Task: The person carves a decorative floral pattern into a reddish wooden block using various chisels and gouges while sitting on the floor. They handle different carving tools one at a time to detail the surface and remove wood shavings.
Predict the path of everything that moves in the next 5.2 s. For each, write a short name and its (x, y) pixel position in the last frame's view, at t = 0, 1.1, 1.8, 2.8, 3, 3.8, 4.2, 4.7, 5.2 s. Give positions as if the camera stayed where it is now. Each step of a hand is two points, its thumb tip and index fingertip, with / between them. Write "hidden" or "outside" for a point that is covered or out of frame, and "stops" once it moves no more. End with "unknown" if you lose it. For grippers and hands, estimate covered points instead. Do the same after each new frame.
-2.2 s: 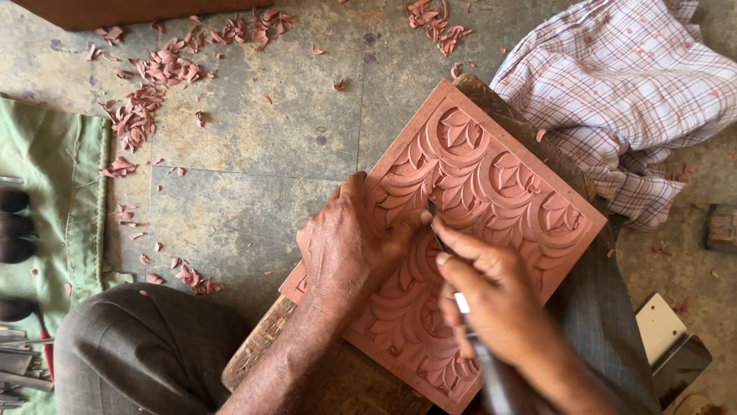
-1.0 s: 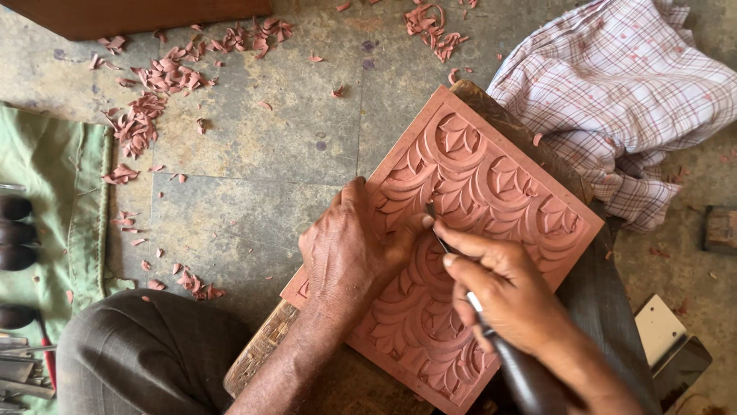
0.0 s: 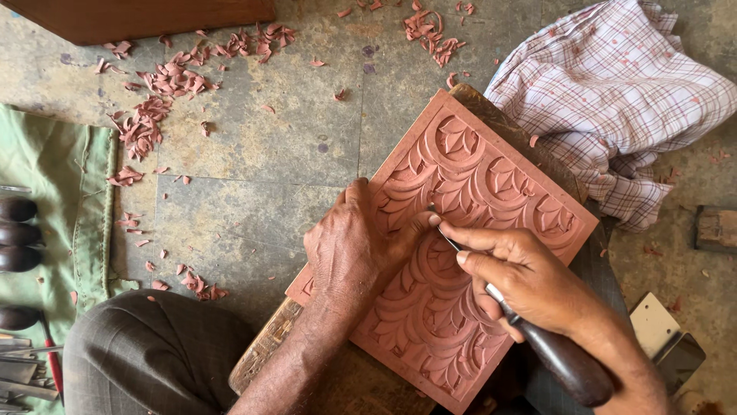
dark-handled carving gouge: (512, 316) (462, 331) (430, 310) (455, 311) (448, 303) (397, 267) (425, 283) (416, 269) (414, 238)
left hand: (440, 222)/(370, 201) (441, 226)/(372, 207) (431, 206)/(374, 210) (435, 213)/(391, 196) (431, 207)/(389, 198) (433, 190)/(380, 197) (433, 202)/(386, 193) (430, 191)/(384, 198) (410, 171)/(388, 185)
right hand: (462, 257)/(438, 222) (446, 270)/(440, 227) (427, 248)/(428, 210) (438, 254)/(434, 218) (435, 247)/(436, 214) (416, 218)/(428, 186) (428, 235)/(438, 204) (423, 227)/(439, 197) (434, 210)/(442, 180)

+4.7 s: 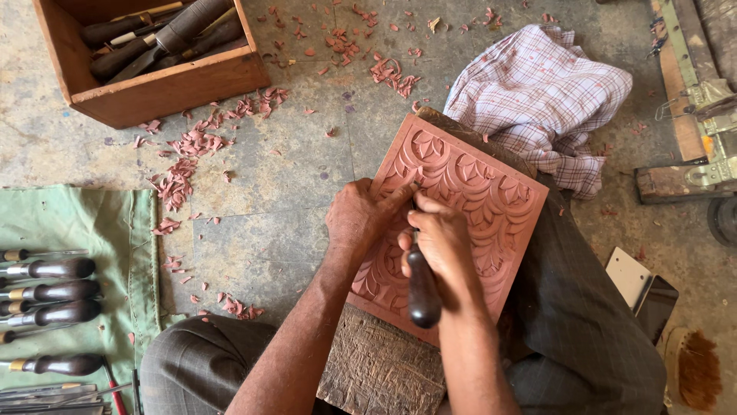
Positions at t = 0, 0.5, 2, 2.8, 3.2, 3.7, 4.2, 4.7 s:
dark-handled carving gouge: (416, 255) (408, 229) (410, 197) (427, 267) (418, 259) (421, 243) (438, 182) (467, 297)
left hand: (413, 190)/(378, 206) (394, 178)/(379, 197) (384, 170)/(377, 194) (407, 163)/(379, 192) (415, 195)/(401, 180) (411, 185)/(400, 182) (385, 159)/(382, 170) (401, 234)/(345, 208)
right hand: (413, 218)/(422, 196) (419, 201)/(420, 180) (419, 179)/(415, 171) (430, 224)/(437, 196) (418, 216)/(419, 196) (420, 207)/(422, 193) (447, 153)/(435, 153) (459, 253)/(457, 217)

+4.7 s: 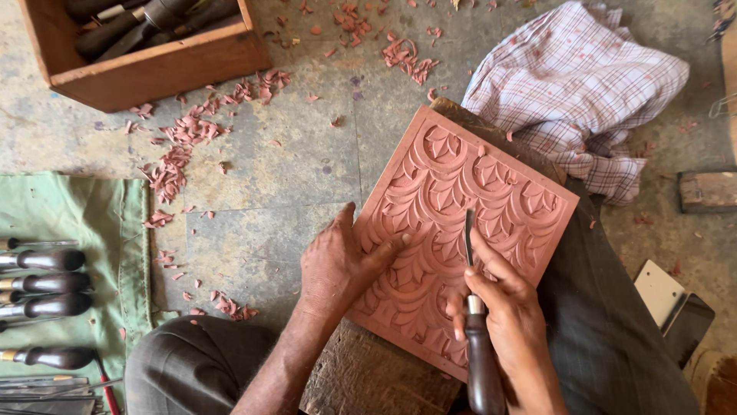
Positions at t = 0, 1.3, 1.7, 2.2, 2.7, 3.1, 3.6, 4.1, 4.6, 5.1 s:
dark-handled carving gouge: (476, 322) outside outside outside outside (662, 413) (644, 414) outside (617, 400) (598, 313)
reddish carved wooden block: (450, 244) (433, 251) (433, 251) (433, 251) (433, 251) (433, 251) (433, 251) (433, 251) (433, 251) (433, 235)
left hand: (406, 244)/(348, 208) outside outside outside outside (380, 349)/(377, 320) (391, 347)/(387, 325) (470, 347)/(483, 315) (490, 295)/(486, 268) (523, 248)/(409, 191)
right hand: (471, 271)/(471, 228) (665, 403)/(673, 380) (676, 407)/(669, 381) (679, 392)/(669, 373) (681, 377)/(648, 353) (689, 392)/(671, 364) (675, 393)/(659, 372) (683, 406)/(665, 373) (618, 363)/(606, 320) (553, 277)/(517, 248)

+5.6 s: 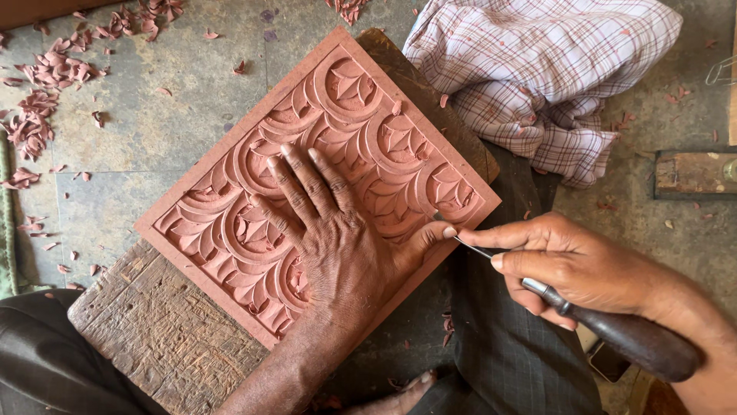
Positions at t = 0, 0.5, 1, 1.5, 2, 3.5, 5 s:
dark-handled carving gouge: (561, 304) (489, 272) (554, 315) (522, 322) (497, 336) (511, 327) (489, 318)
left hand: (450, 235)/(307, 156) (431, 226)/(310, 152) (445, 239)/(306, 158) (433, 227)/(306, 157) (436, 234)/(308, 159) (433, 229)/(308, 159) (424, 213)/(300, 136)
right hand: (503, 265)/(462, 236) (474, 231)/(458, 182) (488, 267)/(452, 235) (474, 270)/(442, 233) (465, 269)/(441, 216) (462, 271)/(436, 231) (449, 254)/(426, 218)

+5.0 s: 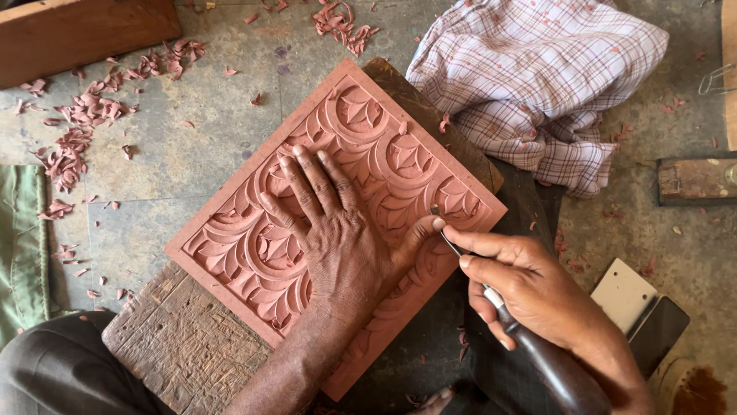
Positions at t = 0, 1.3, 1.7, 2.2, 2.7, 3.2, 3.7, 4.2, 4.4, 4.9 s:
dark-handled carving gouge: (509, 323) (461, 317) (484, 245) (486, 335) (484, 314) (510, 300) (442, 298) (482, 302) (472, 309) (475, 294)
reddish carved wooden block: (337, 228) (342, 229) (360, 217) (350, 226) (364, 252) (362, 243) (364, 242) stops
left hand: (439, 223)/(319, 156) (432, 208)/(315, 139) (292, 224)/(191, 146) (241, 300)/(203, 279) (399, 275)/(282, 168) (454, 204)/(338, 130) (441, 186)/(339, 125) (438, 192)/(343, 120) (455, 210)/(341, 118) (451, 197)/(344, 113)
right hand: (466, 262)/(441, 229) (445, 255)/(433, 216) (519, 176)/(524, 157) (483, 286)/(479, 234) (469, 265)/(454, 224) (477, 251)/(450, 213) (440, 236)/(437, 196) (482, 238)/(481, 192) (456, 253)/(450, 214) (456, 241)/(447, 211)

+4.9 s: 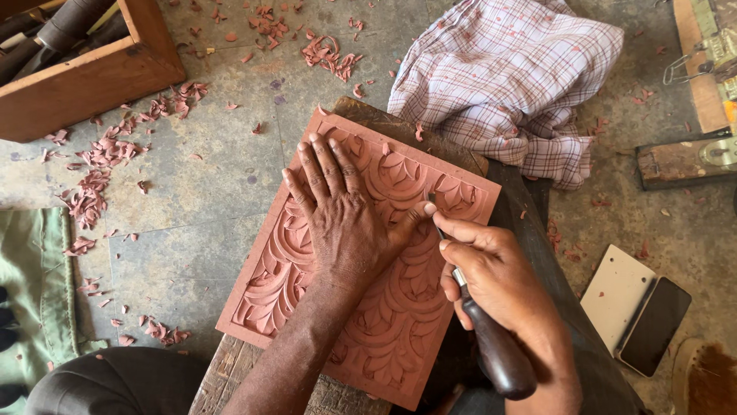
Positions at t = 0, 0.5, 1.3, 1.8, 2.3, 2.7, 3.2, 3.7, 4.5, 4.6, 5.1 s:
dark-handled carving gouge: (465, 295) (451, 242) (429, 287) (429, 285) (441, 290) (406, 274) (432, 262) (432, 289) (405, 253) (406, 249) (411, 273)
left hand: (432, 207)/(327, 141) (393, 182)/(326, 140) (431, 197)/(364, 115) (418, 181)/(365, 114) (430, 203)/(368, 119) (426, 189)/(367, 118) (410, 164)/(363, 113) (433, 206)/(363, 112) (435, 188)/(366, 125) (433, 185)/(366, 128) (431, 193)/(365, 119)
right hand: (442, 246)/(431, 220) (474, 189)/(481, 166) (425, 233)/(426, 202) (440, 227)/(445, 196) (432, 241)/(433, 213) (418, 224)/(426, 198) (458, 220)/(482, 187) (430, 242)/(435, 214) (421, 215)/(431, 188) (423, 209)/(432, 184) (421, 230)/(429, 196)

